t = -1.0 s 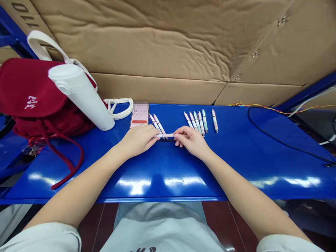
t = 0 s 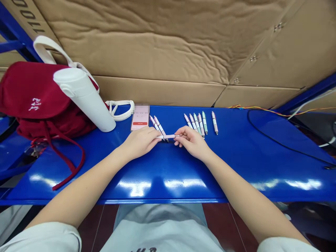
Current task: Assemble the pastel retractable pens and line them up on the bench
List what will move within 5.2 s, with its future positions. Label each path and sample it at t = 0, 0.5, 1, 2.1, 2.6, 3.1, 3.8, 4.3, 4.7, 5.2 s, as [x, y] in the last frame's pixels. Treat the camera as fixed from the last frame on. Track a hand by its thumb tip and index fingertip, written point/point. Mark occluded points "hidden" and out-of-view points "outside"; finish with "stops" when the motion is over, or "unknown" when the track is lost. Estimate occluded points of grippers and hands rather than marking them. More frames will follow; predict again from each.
pink and white pen: [165, 137] [166, 137] [166, 136] [166, 128] stops
pink and white pen: [188, 122] [188, 122] [188, 122] [189, 123] [180, 121] [163, 140] [162, 138] [162, 138] [163, 139] [158, 147]
small silver pen tip: hidden hidden hidden hidden hidden hidden hidden [175, 138] [175, 139] [175, 146]
left hand: [159, 139]/[160, 137] [161, 138]/[161, 137] [160, 137]/[161, 136] [157, 136]/[159, 131] [160, 137]/[164, 125] [162, 141]/[163, 136] [161, 141]/[161, 139] [161, 140]/[161, 139] [161, 141]/[161, 139] [161, 149]/[159, 145]
right hand: [176, 137]/[176, 135] [177, 137]/[175, 137] [177, 135]/[176, 139] [190, 129]/[196, 131] [185, 131]/[187, 136] [174, 138]/[176, 150] [175, 138]/[176, 145] [172, 141]/[174, 140] [175, 141]/[175, 141] [176, 146]/[176, 147]

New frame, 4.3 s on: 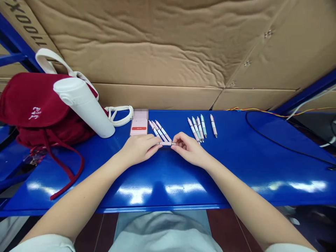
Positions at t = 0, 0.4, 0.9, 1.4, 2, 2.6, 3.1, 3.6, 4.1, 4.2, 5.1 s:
pink and white pen: [161, 143] [162, 144] [156, 152] [158, 152] [160, 153] [155, 152] [158, 149] [159, 149] [157, 142] stops
small silver pen tip: [174, 143] [174, 144] [174, 151] hidden hidden [175, 153] [175, 153] [175, 153] [175, 153] [175, 153] [181, 138]
left hand: [160, 146]/[160, 144] [159, 146]/[160, 145] [160, 155]/[158, 151] [165, 153]/[165, 154] [164, 151]/[164, 150] [151, 153]/[149, 151] [153, 150]/[151, 150] [155, 149]/[153, 149] [152, 144]/[150, 144] stops
right hand: [171, 146]/[173, 146] [174, 147]/[174, 146] [174, 151]/[175, 152] [170, 153]/[170, 154] [172, 152]/[170, 152] [179, 149]/[179, 152] [180, 148]/[180, 151] [175, 150]/[173, 151] [176, 152]/[176, 151] [173, 153]/[173, 148] [180, 141]/[187, 138]

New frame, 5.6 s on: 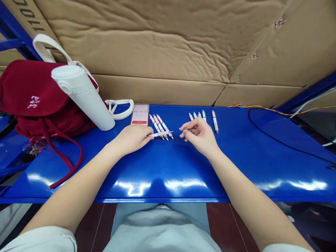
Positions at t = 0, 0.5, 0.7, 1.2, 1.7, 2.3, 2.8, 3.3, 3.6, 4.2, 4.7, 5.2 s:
pink and white pen: [158, 134] [159, 136] [160, 136] [160, 137] [161, 138] [162, 136] [162, 136] [162, 136] [163, 136] [169, 125] stops
pink and white pen: [191, 117] [191, 117] [191, 117] [191, 117] [191, 117] [191, 117] [191, 117] [191, 117] [191, 117] [191, 117] [191, 123] [158, 137]
small silver pen tip: [185, 130] [175, 135] [175, 136] [174, 137] [174, 137] [175, 136] hidden hidden hidden hidden hidden hidden
left hand: [153, 137]/[150, 138] [154, 137]/[153, 136] [154, 137]/[153, 137] [154, 137]/[153, 137] [155, 138]/[154, 138] [156, 136]/[157, 134] [156, 136]/[157, 133] [156, 136]/[157, 133] [156, 136]/[156, 134] [155, 132]/[158, 119] [157, 135]/[158, 129] [160, 139]/[160, 138]
right hand: [183, 131]/[190, 129] [176, 138]/[178, 136] [176, 138]/[177, 137] [176, 140]/[175, 138] [173, 139]/[173, 138] [173, 140]/[173, 134] [174, 136]/[175, 141] [173, 139]/[173, 138] [173, 139]/[172, 141] [176, 132]/[184, 139] [193, 131]/[197, 133] [167, 143]/[169, 144]

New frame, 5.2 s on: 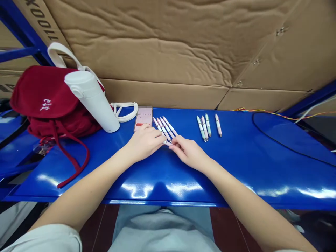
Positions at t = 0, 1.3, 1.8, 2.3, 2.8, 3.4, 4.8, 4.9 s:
left hand: [165, 141]/[164, 140] [166, 146]/[161, 151] [164, 143]/[160, 143] [164, 144]/[161, 144] [164, 143]/[161, 143] [162, 140]/[161, 140] [165, 141]/[165, 144] [165, 141]/[165, 143]
right hand: [171, 146]/[173, 147] [174, 145]/[176, 150] [174, 143]/[175, 149] [173, 145]/[175, 145] [175, 140]/[176, 147] [183, 140]/[184, 140] [175, 144]/[177, 142] [176, 142]/[174, 142]

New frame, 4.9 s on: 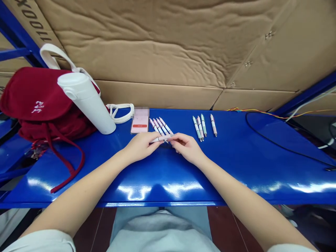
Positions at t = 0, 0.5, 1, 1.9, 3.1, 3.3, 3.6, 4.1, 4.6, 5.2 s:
right hand: [172, 143]/[170, 142] [175, 138]/[175, 138] [178, 137]/[178, 139] [176, 139]/[172, 138] [171, 142]/[171, 141] [172, 141]/[171, 144] [170, 145]/[172, 140] [171, 147]/[171, 142] [174, 144]/[174, 143] [172, 145]/[172, 148]

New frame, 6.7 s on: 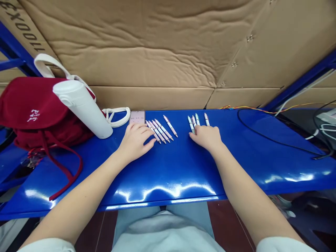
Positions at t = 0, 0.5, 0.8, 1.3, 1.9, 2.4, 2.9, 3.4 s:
light blue and white pen: [191, 125] [160, 135] [159, 140] stops
left hand: [154, 139]/[155, 135] [158, 141]/[161, 132] [157, 142]/[158, 138] [158, 143]/[158, 142] stops
right hand: [191, 133]/[196, 134] [172, 139]/[174, 141] [170, 141]/[170, 148] [168, 145]/[170, 144] [168, 142]/[170, 144] [168, 141]/[169, 144] [167, 141]/[169, 142] [172, 141]/[174, 138]

